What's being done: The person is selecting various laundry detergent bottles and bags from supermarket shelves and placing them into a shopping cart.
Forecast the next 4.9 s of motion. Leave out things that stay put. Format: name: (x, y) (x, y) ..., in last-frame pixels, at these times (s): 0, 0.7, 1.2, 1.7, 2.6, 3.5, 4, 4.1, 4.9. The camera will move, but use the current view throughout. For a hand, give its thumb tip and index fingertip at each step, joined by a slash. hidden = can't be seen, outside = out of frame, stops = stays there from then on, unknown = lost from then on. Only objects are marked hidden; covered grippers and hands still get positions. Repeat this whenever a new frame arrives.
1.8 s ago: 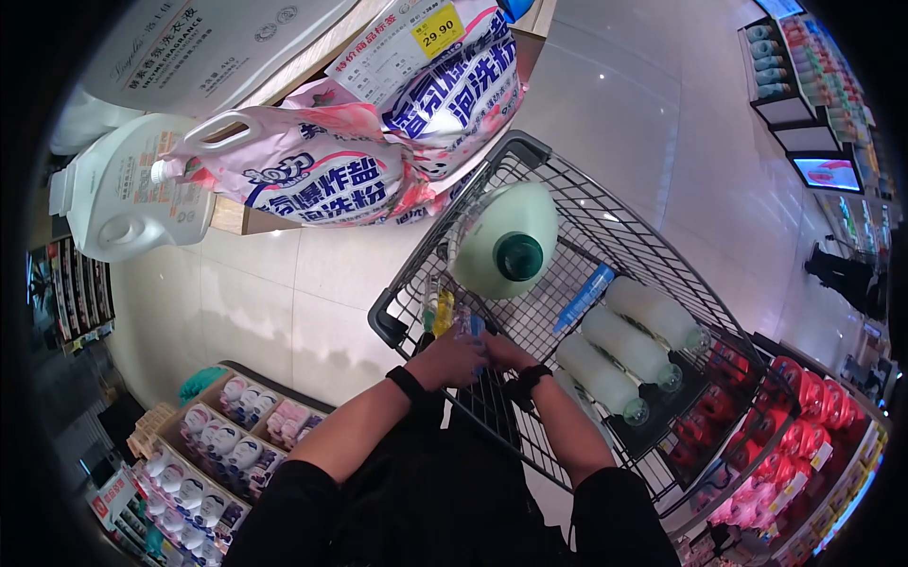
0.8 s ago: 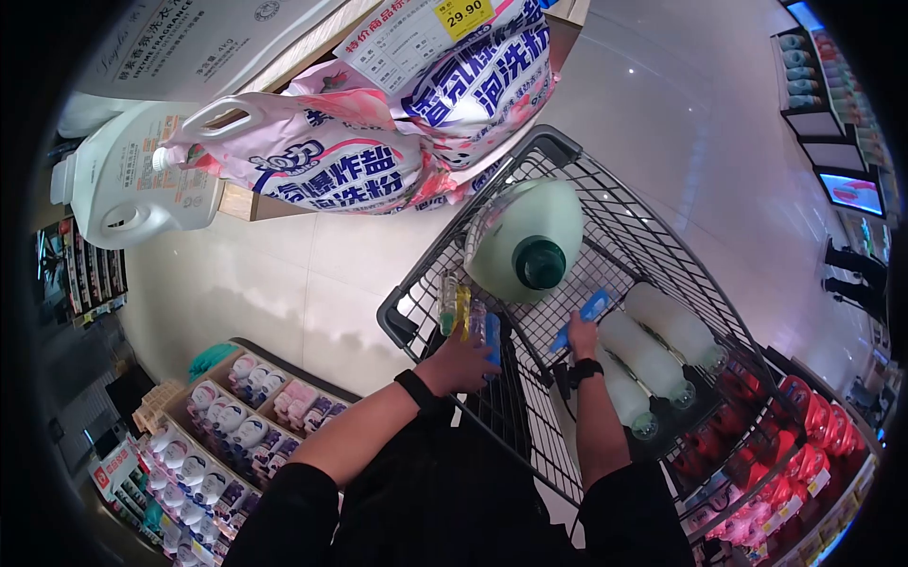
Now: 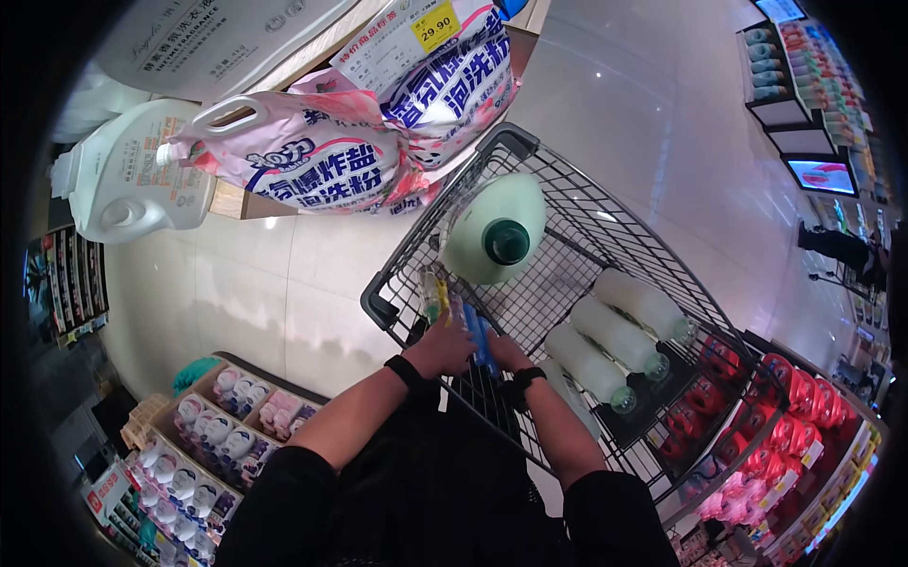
white laundry detergent jug: (213, 40) (213, 40) (213, 40) (213, 40) (213, 40) (213, 40) (213, 40) (213, 40) outside
blue toothbrush pack: (480, 340) (483, 342) (489, 338) (501, 330) (503, 358) stops
yellow toothbrush pack: (441, 299) (451, 303) (454, 293) (459, 285) (474, 309) (500, 298) stops
bunch of clear toothbrush packs: (448, 309) (452, 311) (460, 305) (472, 303) (457, 304) (449, 303) stops
left hand: (463, 366)/(473, 349) (471, 367)/(471, 351) (475, 341)/(456, 330) (476, 328)/(461, 310) (489, 358)/(482, 332) (461, 365)/(452, 360) (455, 395)/(443, 384) (434, 393)/(424, 380) (121, 97)/(129, 59)
right hand: (486, 331)/(490, 344) (470, 328)/(482, 335) (468, 327)/(467, 325) (484, 336)/(485, 331) (508, 333)/(505, 332) (526, 321)/(541, 314) (532, 360)/(535, 379) (525, 363)/(527, 381) unknown

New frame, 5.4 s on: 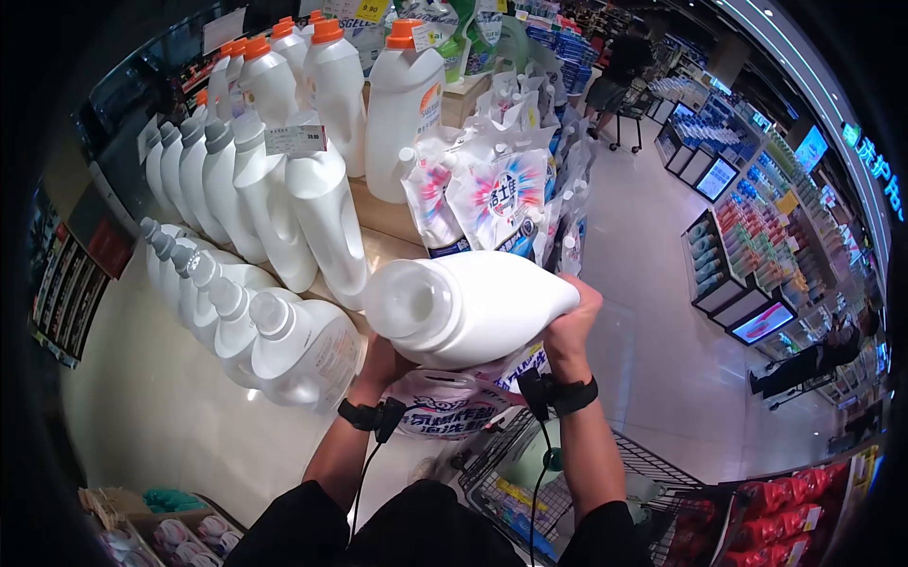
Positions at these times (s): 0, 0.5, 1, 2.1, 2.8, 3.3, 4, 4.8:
white laundry detergent jug: (475, 305) (634, 436) (618, 496) (637, 506) (646, 506) (659, 526) (620, 506) (612, 516)
left hand: (438, 353)/(421, 312) (588, 477)/(571, 439) (612, 459)/(600, 472) (621, 505)/(621, 482) (641, 528)/(637, 522) (651, 542)/(647, 540) (615, 490)/(605, 493) (606, 491)/(604, 494)
right hand: (537, 293)/(544, 299) (690, 453)/(687, 456) (677, 490)/(685, 512) (672, 504)/(663, 522) (675, 518)/(662, 500) (636, 554)/(639, 544) outside/(640, 537) outside/(636, 541)

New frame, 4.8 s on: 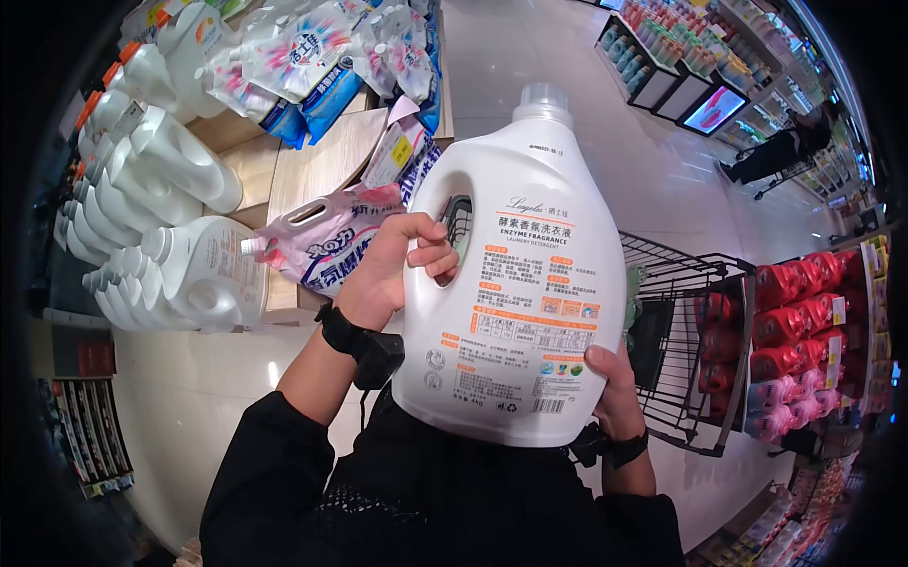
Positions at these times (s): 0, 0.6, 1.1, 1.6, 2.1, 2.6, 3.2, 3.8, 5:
white laundry detergent jug: (514, 283) (519, 275) (548, 267) (592, 346) (604, 323) (590, 308) (577, 304) (563, 288) (568, 299)
left hand: (440, 229)/(434, 232) (446, 202)/(442, 204) (515, 261)/(509, 265) (595, 335)/(586, 332) (608, 333)/(603, 332) (610, 333)/(597, 327) (591, 339)/(584, 330) (560, 343)/(553, 337) (203, 286)/(201, 287)
right hand: (589, 353)/(563, 311) (603, 327)/(569, 295) (600, 328)/(592, 278) (699, 283)/(697, 293) (650, 254)/(655, 254) (609, 272)/(616, 253) (599, 289)/(608, 269) (604, 287)/(614, 267) (514, 388)/(537, 377)

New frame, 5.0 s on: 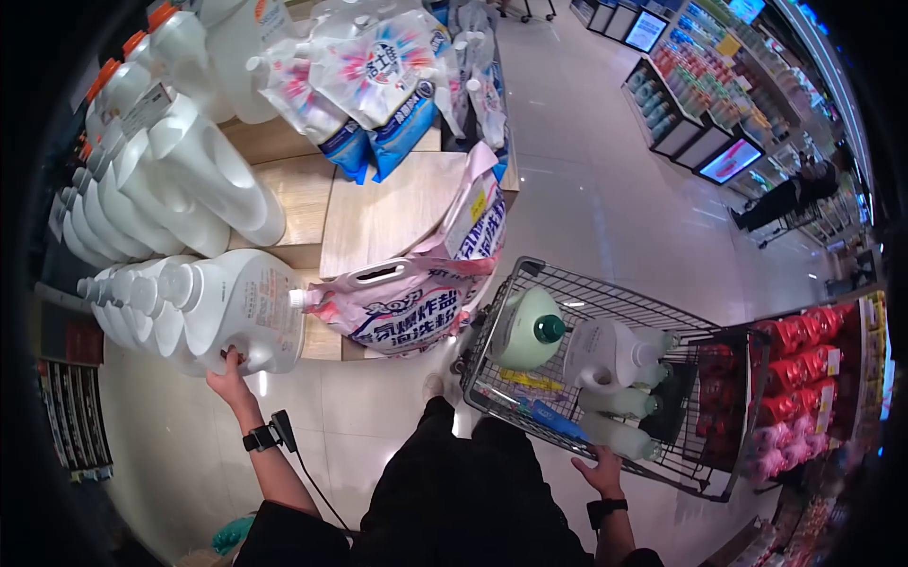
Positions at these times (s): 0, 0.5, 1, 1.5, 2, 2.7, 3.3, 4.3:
white laundry detergent jug: (241, 309) (239, 340) (237, 338) (227, 340) (217, 323) (228, 311) (217, 312) (215, 306)
wire shopping cart: (610, 376) (615, 378) (601, 402) (564, 445) (522, 475) (476, 503) (436, 503) outside
left hand: (227, 352)/(223, 352) (232, 363)/(231, 370) (233, 354)/(230, 362) (228, 361)/(227, 367) (227, 354)/(226, 360) (236, 344)/(238, 350) (235, 367)/(236, 364) (215, 401)/(217, 379)
right hand: (569, 455)/(588, 441) (573, 447)/(587, 448) (556, 470)/(570, 469) (511, 500)/(527, 507) (468, 516)/(480, 524) (415, 514)/(427, 522) (387, 527)/(398, 529) (208, 354)/(212, 344)

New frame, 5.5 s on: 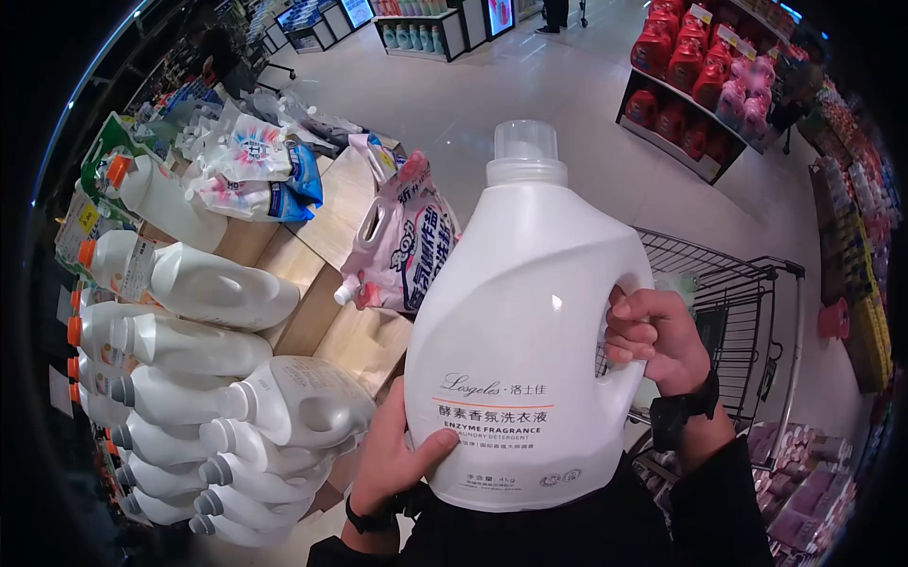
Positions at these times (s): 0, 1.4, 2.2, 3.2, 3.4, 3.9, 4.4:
white laundry detergent jug: (525, 340) (542, 329) (522, 338) (491, 359) (522, 348) (465, 349) (446, 359)
left hand: (455, 431)/(436, 377) (461, 409)/(448, 362) (444, 350)/(462, 338) (510, 401)/(497, 365) (535, 389)/(521, 363) (450, 394)/(443, 395) (407, 378)/(409, 379)
right hand: (623, 300)/(635, 304) (625, 284)/(637, 289) (570, 341)/(579, 344) (484, 397)/(473, 385) (556, 398)/(533, 377) (516, 357)/(488, 312) (490, 367)/(484, 331)

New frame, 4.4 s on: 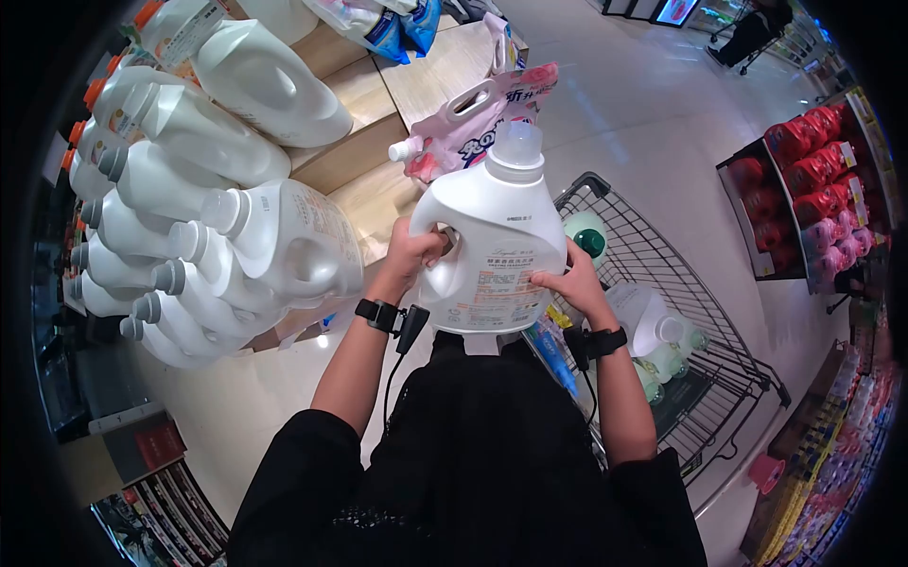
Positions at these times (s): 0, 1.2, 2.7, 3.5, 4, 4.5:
white laundry detergent jug: (490, 244) (492, 244) (546, 245) (634, 253) (651, 266) (674, 281)
left hand: (437, 241)/(438, 243) (446, 235)/(440, 240) (540, 337)/(554, 295) (554, 218)/(552, 230) (576, 217)/(578, 241) (511, 306)/(506, 303)
right hand: (530, 279)/(540, 240) (535, 282)/(544, 246) (538, 277)/(537, 266) (757, 270)/(763, 287) (761, 317)/(756, 331) (705, 284)/(706, 292)

